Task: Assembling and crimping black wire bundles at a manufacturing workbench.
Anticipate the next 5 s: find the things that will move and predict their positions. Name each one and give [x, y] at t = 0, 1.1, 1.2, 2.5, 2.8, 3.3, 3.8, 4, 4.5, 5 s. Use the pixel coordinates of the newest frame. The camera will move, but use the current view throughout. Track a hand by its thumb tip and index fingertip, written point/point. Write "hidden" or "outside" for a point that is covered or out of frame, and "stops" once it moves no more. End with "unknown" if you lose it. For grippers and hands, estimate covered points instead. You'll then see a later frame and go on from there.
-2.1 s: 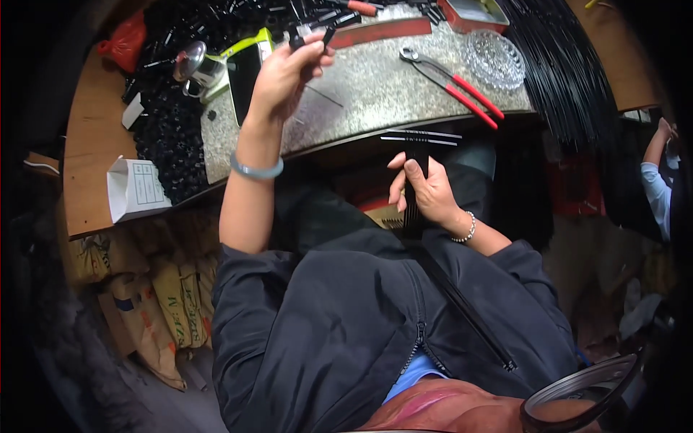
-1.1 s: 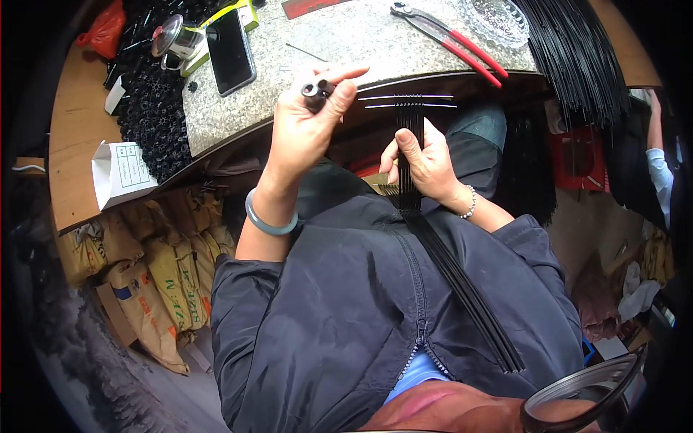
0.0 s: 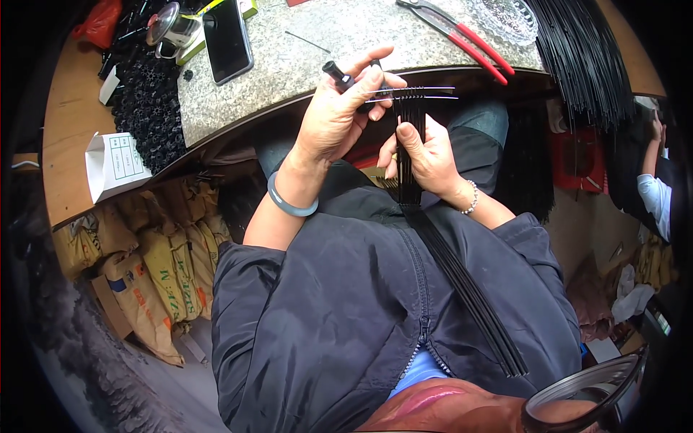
slim black plastic notched tube: [378, 71] [373, 68] [377, 71] [394, 84] [391, 84] [392, 90] [381, 83] [383, 85] [385, 83] [385, 90]
black plastic flared sleeve: [340, 78] [337, 77] [337, 79] [333, 103] [331, 105] [338, 111] [335, 97] stops
left hand: [376, 72]/[388, 51] [373, 73]/[390, 71] [377, 74]/[391, 73] [363, 90]/[391, 81] [367, 90]/[386, 77] [396, 113]/[396, 87] [383, 100]/[388, 81] [379, 105]/[385, 93] [382, 103]/[386, 98] [378, 104]/[389, 106]

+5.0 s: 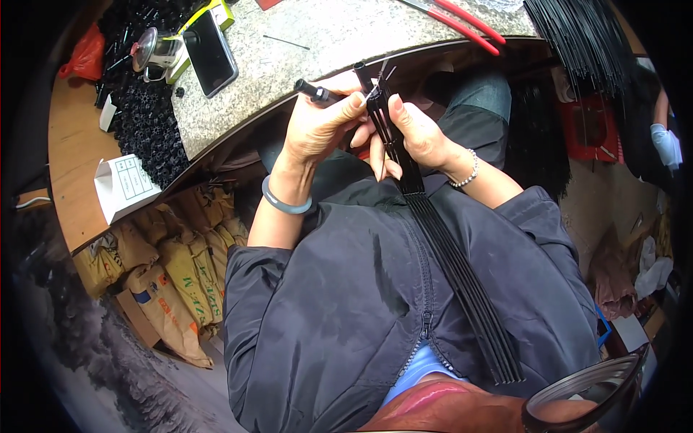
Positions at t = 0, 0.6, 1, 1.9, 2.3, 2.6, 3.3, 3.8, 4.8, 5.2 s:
slim black plastic notched tube: [365, 79] [363, 68] [370, 65] [363, 69] [359, 69] [362, 69] [365, 70] stops
black plastic flared sleeve: [317, 93] [365, 200] [384, 202] [322, 126] [321, 126] [319, 124] [326, 127] [322, 128] stops
left hand: [358, 94]/[373, 94] [383, 176]/[393, 157] [379, 177]/[403, 165] [360, 104]/[347, 79] [362, 104]/[354, 83] [356, 99]/[350, 82] [356, 96]/[355, 83] [364, 100]/[365, 84] [361, 104]/[358, 84] [360, 103]/[360, 87]
right hand: [399, 92]/[364, 147] [392, 89]/[376, 139] [396, 87]/[382, 137] [395, 90]/[372, 139] stops

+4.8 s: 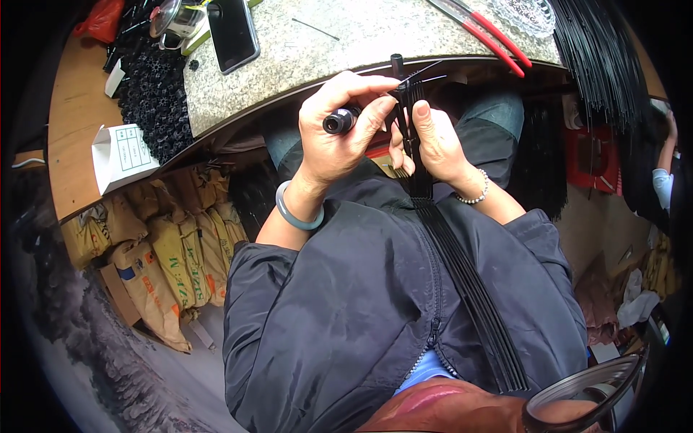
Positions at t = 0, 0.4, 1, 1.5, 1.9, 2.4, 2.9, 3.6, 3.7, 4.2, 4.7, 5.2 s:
black plastic flared sleeve: [339, 121] [340, 123] [345, 123] [345, 120] [340, 120] [344, 120] [348, 119] [337, 114] [335, 117] [334, 123] [325, 42] [384, 35]
left hand: [389, 103]/[390, 83] [389, 103]/[391, 86] [388, 101]/[389, 86] [389, 99]/[389, 82] [387, 100]/[387, 82] [388, 99]/[387, 81] [388, 98]/[386, 81] [383, 92]/[378, 87] [377, 91]/[375, 87] [373, 90]/[371, 87] [320, 35]/[354, 22] [381, 29]/[404, 27]

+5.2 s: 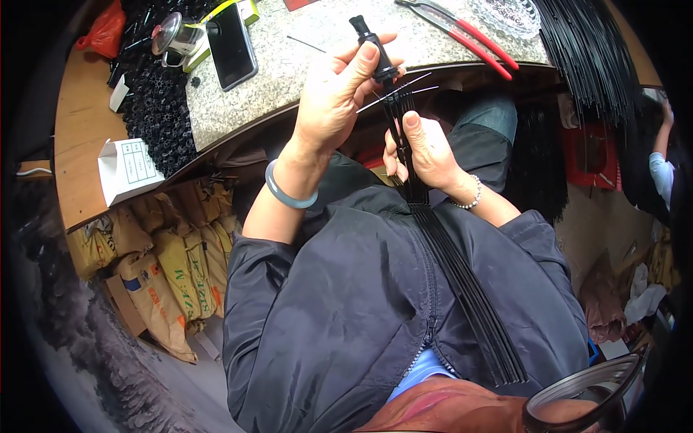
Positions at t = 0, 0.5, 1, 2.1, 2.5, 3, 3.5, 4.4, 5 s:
bundle of black wire ribs: [440, 240] [440, 241] [441, 241] [443, 240] [459, 263] [387, 93] [359, 103] [342, 103] [347, 98]
black plastic flared sleeve: [371, 50] [378, 53] [380, 59] [398, 62] [440, 138] [353, 21] [373, 24] [347, 36] [346, 27]
left hand: [366, 44]/[391, 40] [385, 69]/[402, 66] [387, 81]/[404, 78] [405, 116]/[416, 81] [416, 169]/[435, 145] [329, 49]/[386, 44] [386, 70]/[368, 44] [350, 78]/[347, 50] [351, 68]/[353, 43]
right hand: [413, 112]/[390, 150] [414, 112]/[390, 151] [417, 113]/[393, 155] [429, 111]/[404, 158] [442, 166]/[403, 175] [394, 72]/[376, 115] [379, 90]/[365, 84] [371, 84]/[363, 85] [369, 75]/[361, 77]

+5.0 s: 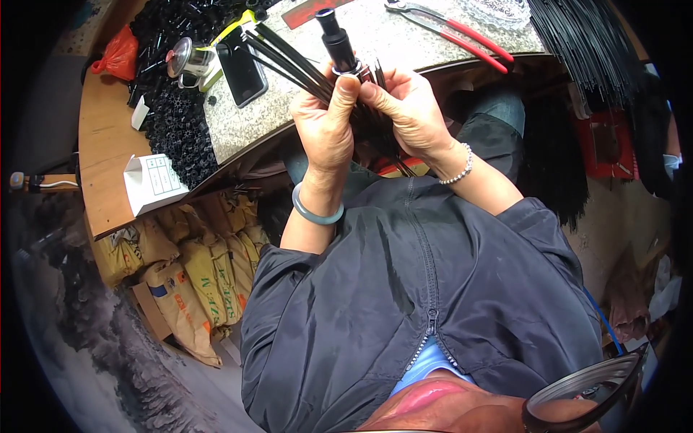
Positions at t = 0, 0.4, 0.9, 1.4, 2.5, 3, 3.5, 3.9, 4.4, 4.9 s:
bundle of black wire ribs: [346, 107] [346, 109] [344, 109] [345, 107] [341, 102] [326, 91] [297, 112] [300, 111] [302, 115] [306, 112]
black plastic flared sleeve: [338, 42] [333, 46] [331, 48] [331, 47] [332, 62] [296, 45] [290, 84] [287, 81] [293, 87] [298, 86]
left hand: [345, 80]/[346, 56] [345, 79]/[350, 58] [352, 79]/[339, 62] [349, 84]/[335, 58] [339, 96]/[341, 62] [288, 86]/[324, 36] [351, 77]/[353, 61] [349, 77]/[348, 59] [351, 80]/[347, 60] [353, 87]/[353, 66]
right hand: [364, 85]/[359, 87] [362, 90]/[352, 87] [369, 97]/[365, 91] [365, 93]/[360, 86] [368, 85]/[359, 88] [345, 150]/[344, 121] [350, 161]/[367, 45] [351, 116]/[351, 101] [352, 121]/[353, 108] [361, 122]/[350, 109]

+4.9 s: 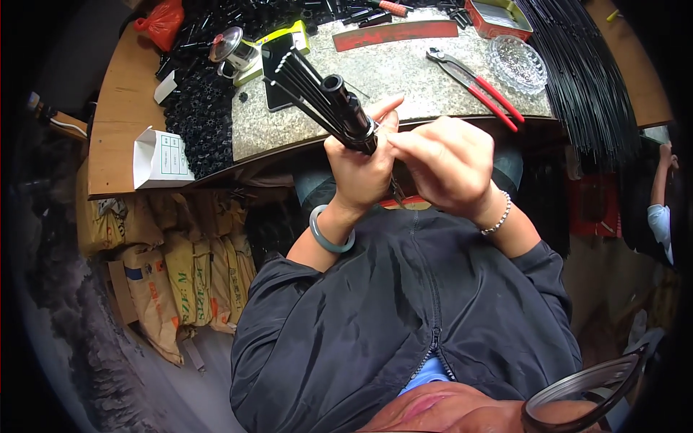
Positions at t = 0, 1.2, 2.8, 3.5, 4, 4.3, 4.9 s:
bundle of black wire ribs: [349, 131] [333, 115] [355, 129] [365, 140] [343, 121] [356, 124] [380, 133]
black plastic flared sleeve: [348, 106] [325, 77] [358, 104] [374, 114] [341, 91] [358, 99] [391, 110]
red-handled pincer pliers: [475, 86] [451, 127] [449, 188] [458, 162] [473, 117] [449, 75] [433, 109]
left hand: [395, 120]/[399, 102] [373, 101]/[374, 83] [406, 123]/[404, 101] [401, 135]/[416, 107] [395, 109]/[393, 87] [410, 104]/[406, 129] [433, 125]/[430, 108]
right hand: [402, 151]/[398, 138] [478, 159]/[480, 129] [463, 245]/[447, 216] [474, 186]/[490, 191] [468, 168]/[476, 163] [419, 156]/[425, 102] [412, 146]/[415, 135]

